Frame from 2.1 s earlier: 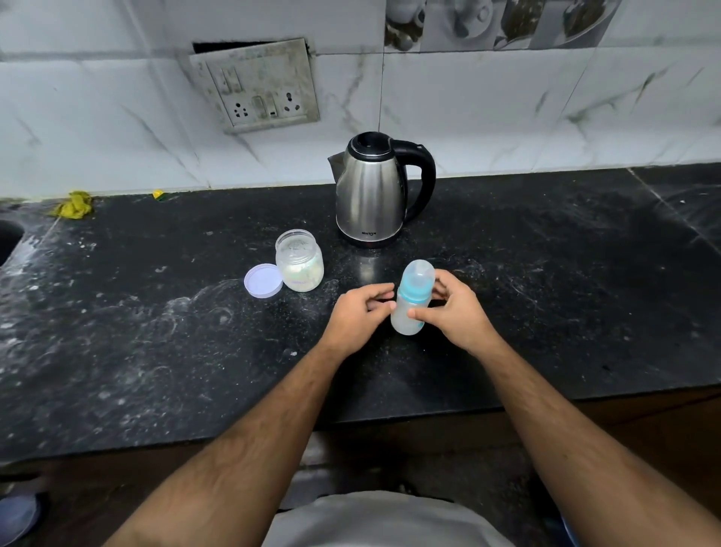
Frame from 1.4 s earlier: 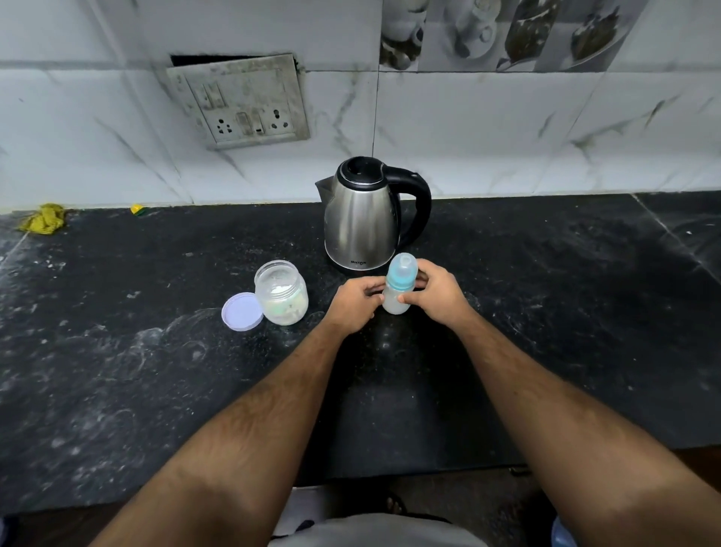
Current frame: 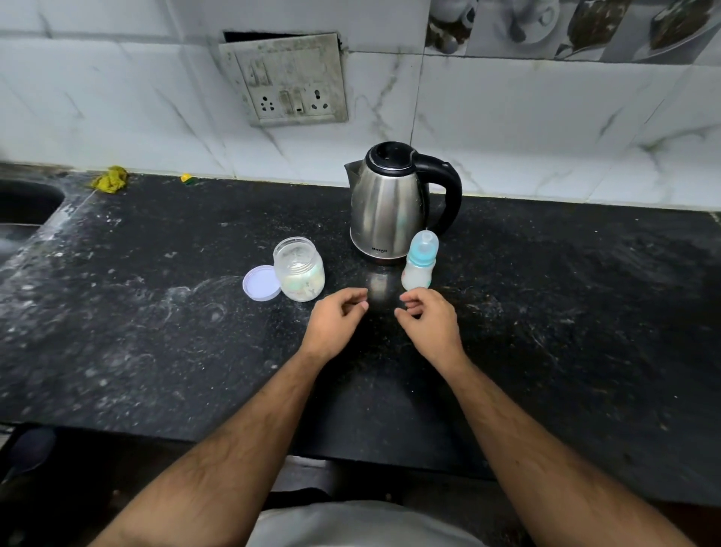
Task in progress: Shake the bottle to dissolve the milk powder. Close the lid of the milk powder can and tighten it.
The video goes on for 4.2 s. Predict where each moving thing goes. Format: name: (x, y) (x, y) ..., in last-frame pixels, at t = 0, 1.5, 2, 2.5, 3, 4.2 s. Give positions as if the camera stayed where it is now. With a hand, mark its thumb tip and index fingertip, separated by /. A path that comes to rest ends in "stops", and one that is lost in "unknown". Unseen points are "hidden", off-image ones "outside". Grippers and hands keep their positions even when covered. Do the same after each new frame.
clear milk powder jar: (299, 270) (297, 267) (317, 277) (336, 277) (330, 281) (323, 291)
lavender jar lid: (263, 283) (271, 281) (273, 244) (327, 234) (326, 242) (327, 245)
left hand: (364, 305)/(367, 291) (275, 302)/(268, 255) (271, 229)/(275, 237) (323, 239)/(315, 219) (324, 251)/(321, 224) (334, 248)/(339, 223)
right hand: (398, 313)/(401, 302) (282, 294)/(309, 254) (302, 299)/(334, 263) (317, 291)/(351, 260) (310, 292)/(344, 258) (314, 286)/(319, 270)

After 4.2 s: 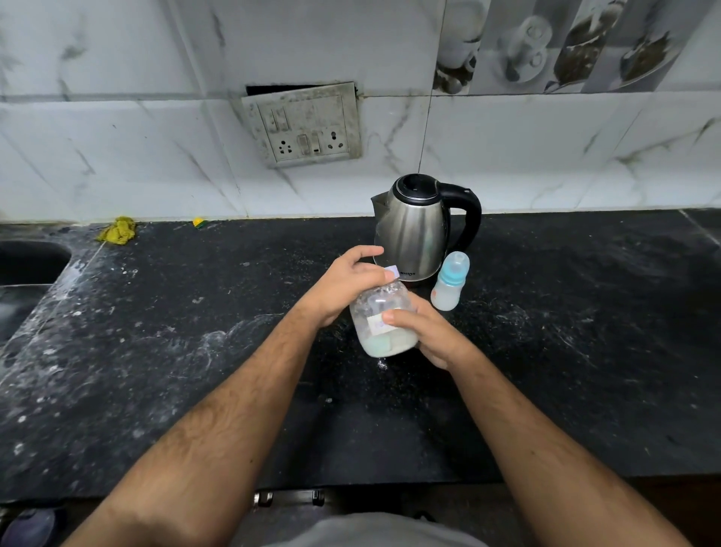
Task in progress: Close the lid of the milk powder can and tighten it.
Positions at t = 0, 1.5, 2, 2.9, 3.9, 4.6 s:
clear milk powder jar: (383, 319) (387, 312) (386, 305) (381, 299) (377, 321) (384, 309)
lavender jar lid: (380, 275) (385, 263) (382, 267) (374, 260) (373, 281) (386, 284)
left hand: (392, 278)/(385, 254) (396, 266)/(405, 252) (365, 277)/(366, 255) (398, 258)/(368, 241) (393, 287)/(372, 254) (375, 283)/(382, 284)
right hand: (379, 316)/(371, 300) (381, 314)/(368, 288) (372, 317)/(376, 279) (357, 316)/(387, 274) (360, 335)/(377, 295) (378, 325)/(393, 283)

